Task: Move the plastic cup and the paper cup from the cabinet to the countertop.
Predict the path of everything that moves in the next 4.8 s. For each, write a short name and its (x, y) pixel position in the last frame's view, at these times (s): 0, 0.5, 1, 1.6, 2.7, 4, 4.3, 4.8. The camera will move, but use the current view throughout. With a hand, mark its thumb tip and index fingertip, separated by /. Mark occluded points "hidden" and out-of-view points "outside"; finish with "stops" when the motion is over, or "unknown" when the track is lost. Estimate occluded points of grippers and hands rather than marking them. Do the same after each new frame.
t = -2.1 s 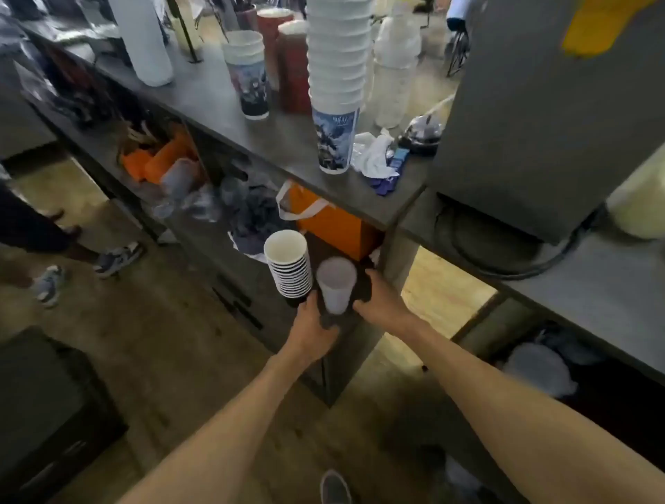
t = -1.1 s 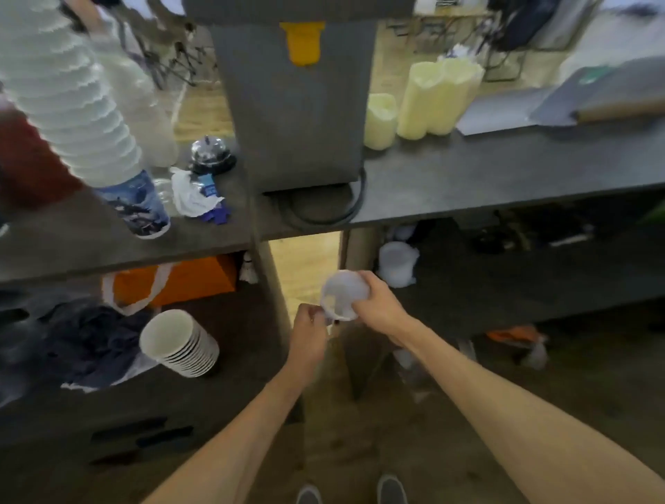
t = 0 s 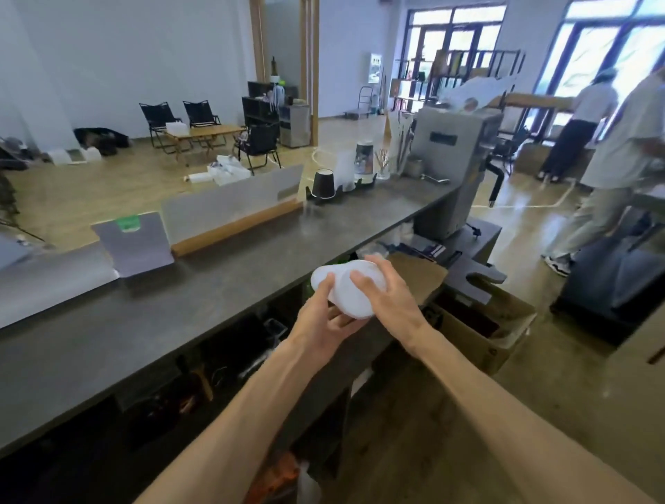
translucent plastic cup: (350, 288) (368, 190) (357, 171) (352, 177) hidden hidden hidden hidden
left hand: (335, 276)/(342, 281) (363, 183)/(369, 199) (353, 171)/(357, 188) (344, 187)/(341, 193) outside unknown
right hand: (350, 273)/(361, 254) (360, 194)/(377, 163) (357, 161)/(361, 151) (348, 168)/(355, 149) outside unknown

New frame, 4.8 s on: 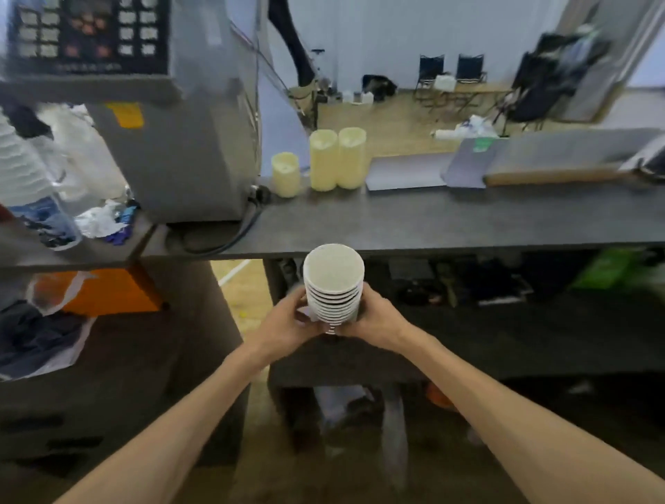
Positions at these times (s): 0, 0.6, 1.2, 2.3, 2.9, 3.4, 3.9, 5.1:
stack of black paper cups: (334, 286) outside outside outside outside stops
tall stack of white and blue printed paper cups: (31, 192) (31, 192) (31, 192) (31, 192) (31, 192) (31, 192) (31, 192) outside
left hand: (331, 327)/(323, 292) outside outside outside (525, 211)/(507, 200) (324, 272)/(308, 255) (122, 249)/(108, 238) outside
right hand: (330, 330)/(344, 282) outside outside outside (546, 204)/(536, 195) (339, 256)/(330, 243) (136, 239)/(134, 228) outside

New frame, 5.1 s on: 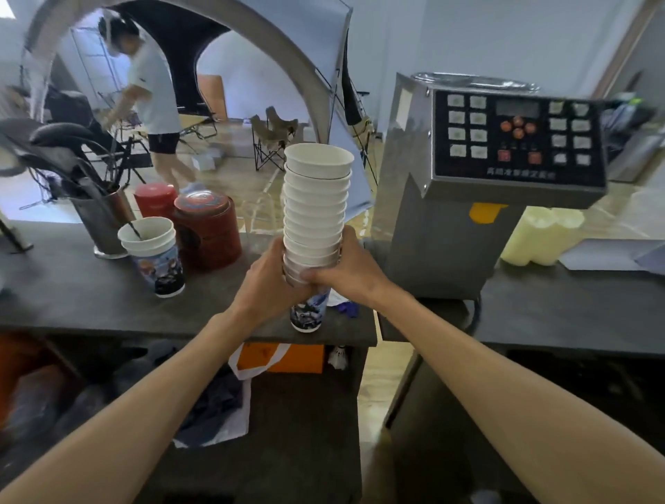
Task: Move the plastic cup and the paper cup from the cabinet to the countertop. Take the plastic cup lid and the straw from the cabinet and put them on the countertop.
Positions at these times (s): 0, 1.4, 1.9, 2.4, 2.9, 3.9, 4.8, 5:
tall stack of white and blue printed paper cups: (314, 234) outside outside outside outside outside stops
left hand: (329, 289)/(298, 241) outside outside outside outside outside outside outside
right hand: (296, 278)/(316, 238) outside outside outside outside outside outside outside

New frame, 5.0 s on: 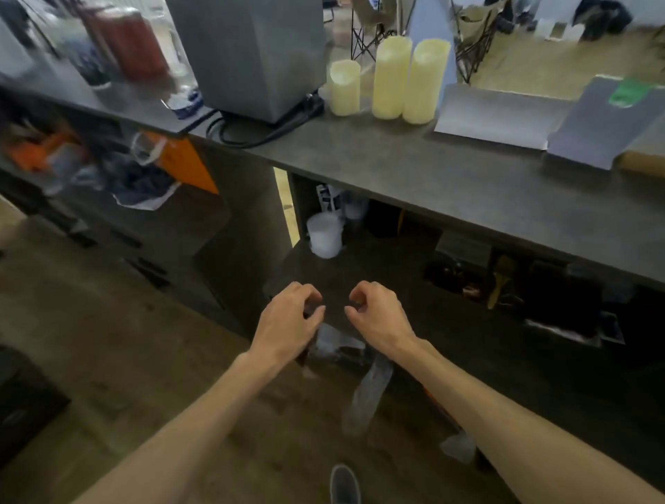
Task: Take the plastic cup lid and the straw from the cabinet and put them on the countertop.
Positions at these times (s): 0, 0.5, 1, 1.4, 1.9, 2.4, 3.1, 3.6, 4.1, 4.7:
stack of translucent plastic lids: (325, 234) (325, 234) (324, 232) (333, 249) (557, 340) outside outside outside outside outside
left hand: (323, 308)/(321, 304) (293, 261)/(296, 254) (316, 225)/(320, 233) (322, 242)/(326, 247) (550, 342)/(534, 317) outside outside outside outside outside
right hand: (345, 307)/(347, 294) (320, 229)/(345, 238) (326, 222)/(344, 231) (336, 248)/(347, 253) (575, 350)/(583, 351) outside outside outside outside outside

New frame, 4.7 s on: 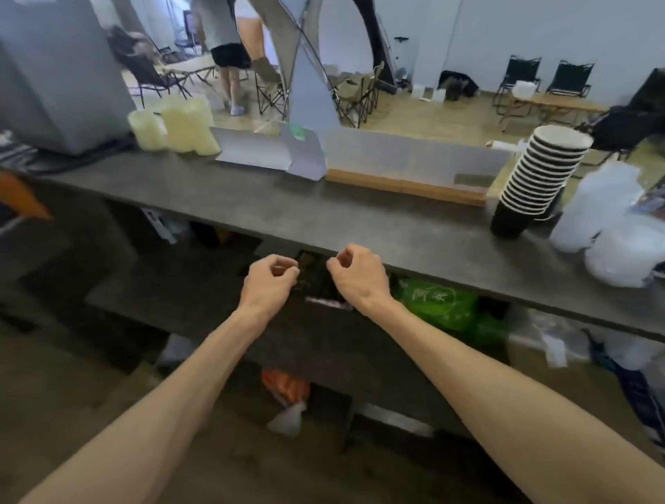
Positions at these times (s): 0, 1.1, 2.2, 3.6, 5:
clear plastic bag with white contents: (146, 345) (146, 345) (152, 353) outside outside
left hand: (296, 270)/(299, 266) (130, 385)/(133, 382) (159, 359)/(150, 373) outside outside
right hand: (330, 256)/(336, 265) (153, 381)/(158, 387) (159, 379)/(156, 377) outside outside

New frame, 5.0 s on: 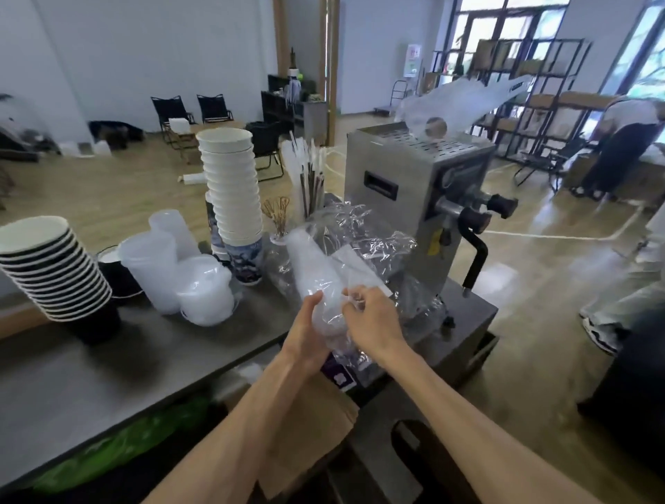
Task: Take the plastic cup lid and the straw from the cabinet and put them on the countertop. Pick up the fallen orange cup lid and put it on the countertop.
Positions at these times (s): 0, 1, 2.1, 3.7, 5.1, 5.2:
clear plastic bag with white contents: (341, 283) (330, 277) hidden hidden (198, 365) (198, 365)
left hand: (326, 292)/(351, 298) (311, 319)/(299, 332) outside outside outside outside
right hand: (345, 301)/(340, 290) (324, 322)/(337, 343) outside outside outside outside

